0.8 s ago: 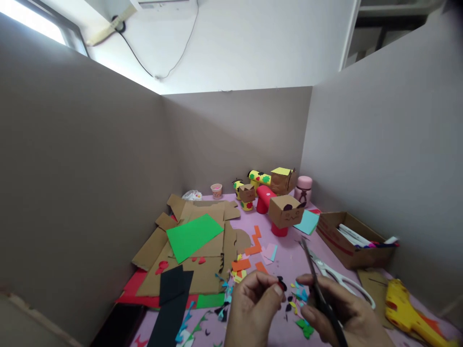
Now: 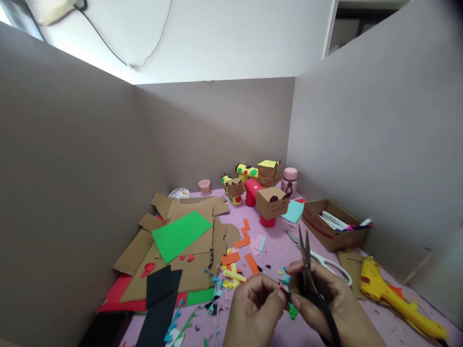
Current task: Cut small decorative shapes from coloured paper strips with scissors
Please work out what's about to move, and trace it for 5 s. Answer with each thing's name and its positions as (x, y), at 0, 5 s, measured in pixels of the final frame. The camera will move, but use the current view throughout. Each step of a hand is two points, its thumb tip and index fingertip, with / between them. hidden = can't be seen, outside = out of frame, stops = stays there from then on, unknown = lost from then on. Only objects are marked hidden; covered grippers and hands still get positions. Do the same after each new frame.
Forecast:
small black paper cutout: (287, 295) (271, 324)
left hand: (287, 290)/(286, 305) (274, 319)/(274, 338)

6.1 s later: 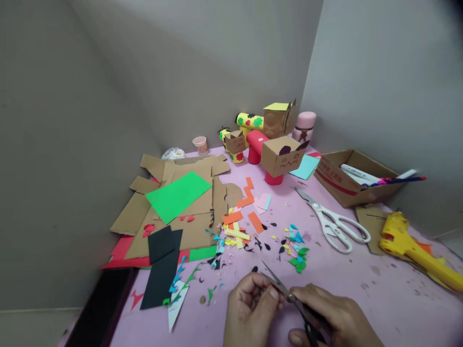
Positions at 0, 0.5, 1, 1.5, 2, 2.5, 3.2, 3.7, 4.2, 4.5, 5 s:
black-handled scissors: (297, 304) (298, 304) (298, 304) (314, 281) (324, 279) (325, 276) (324, 272) (320, 270) (309, 283) (311, 282) (314, 283)
small black paper cutout: (277, 287) (274, 284) (270, 281) (282, 287) (280, 287) (293, 295) (252, 260) (263, 267) stops
small black paper teardrop: (255, 269) (255, 269) (255, 269) (255, 269) (255, 269) (255, 269) (255, 269) (265, 277) (278, 286) (293, 300) (295, 301)
left hand: (282, 285)/(280, 300) (277, 282)/(276, 297) (273, 281)/(272, 293) (283, 283)/(283, 294) (287, 286)/(286, 302) (293, 291)/(291, 309) (248, 261)/(251, 270) (252, 271)/(257, 270) (279, 285)/(277, 292) (295, 296)/(292, 301) (297, 298)/(292, 317)
right hand: (289, 334)/(285, 312) (291, 332)/(284, 309) (292, 332)/(288, 313) (296, 304)/(292, 284) (298, 296)/(304, 278) (298, 292)/(304, 277) (301, 271)/(306, 265) (299, 272)/(302, 266) (287, 293)/(293, 278) (291, 294)/(294, 279) (292, 294)/(297, 278)

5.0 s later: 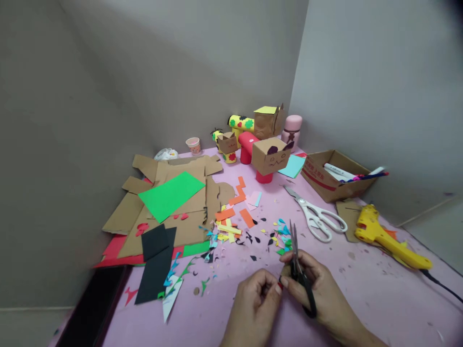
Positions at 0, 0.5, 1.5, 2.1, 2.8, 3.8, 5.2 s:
black-handled scissors: (296, 267) (301, 264) (283, 282) (279, 284) (278, 283) (281, 283) (282, 289)
small black paper teardrop: (280, 284) (284, 286) (265, 266) (265, 268) (265, 268) (261, 265) (252, 260)
left hand: (281, 282)/(278, 299) (289, 291)/(290, 304) (270, 271)/(270, 282) (270, 272)/(267, 285) (270, 273)/(266, 287) (262, 266)/(262, 276) (251, 260)/(253, 268)
right hand: (277, 278)/(282, 265) (287, 282)/(284, 264) (271, 300)/(269, 282) (272, 309)/(266, 285) (272, 307)/(267, 284) (272, 308)/(268, 284) (274, 311)/(271, 295)

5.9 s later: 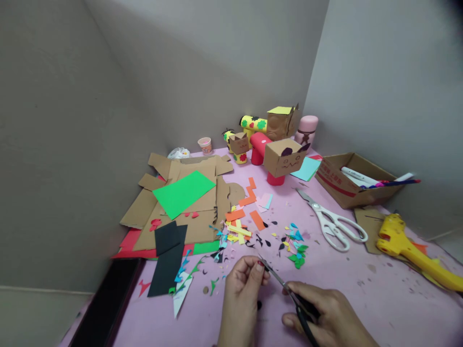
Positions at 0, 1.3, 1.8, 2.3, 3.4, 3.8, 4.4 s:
black-handled scissors: (292, 296) (309, 271) (309, 270) (304, 283) (311, 275) stops
small black paper teardrop: (263, 262) (256, 247) hidden hidden hidden hidden hidden
larger black paper teardrop: (259, 305) (259, 305) (271, 295) (285, 286) (294, 289) (291, 289) (289, 284)
left hand: (263, 261)/(264, 271) (250, 253)/(253, 248) (258, 315)/(268, 325) (285, 288)/(280, 287) (299, 294)/(302, 297) (294, 290)/(291, 295) (286, 280)/(288, 291)
right hand: (285, 317)/(283, 302) (292, 280)/(292, 268) (291, 276)/(292, 264) (284, 300)/(286, 277) (301, 295)/(294, 275) (296, 292)/(290, 274) (290, 288)/(293, 272)

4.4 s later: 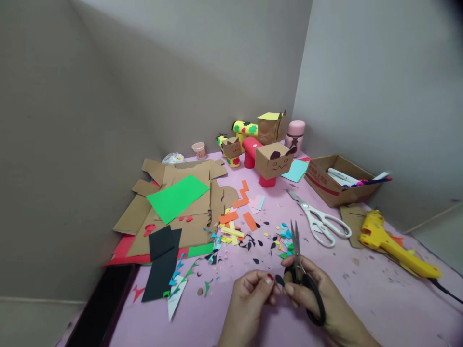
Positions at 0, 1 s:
left hand: (276, 276)/(278, 287) (282, 285)/(280, 294)

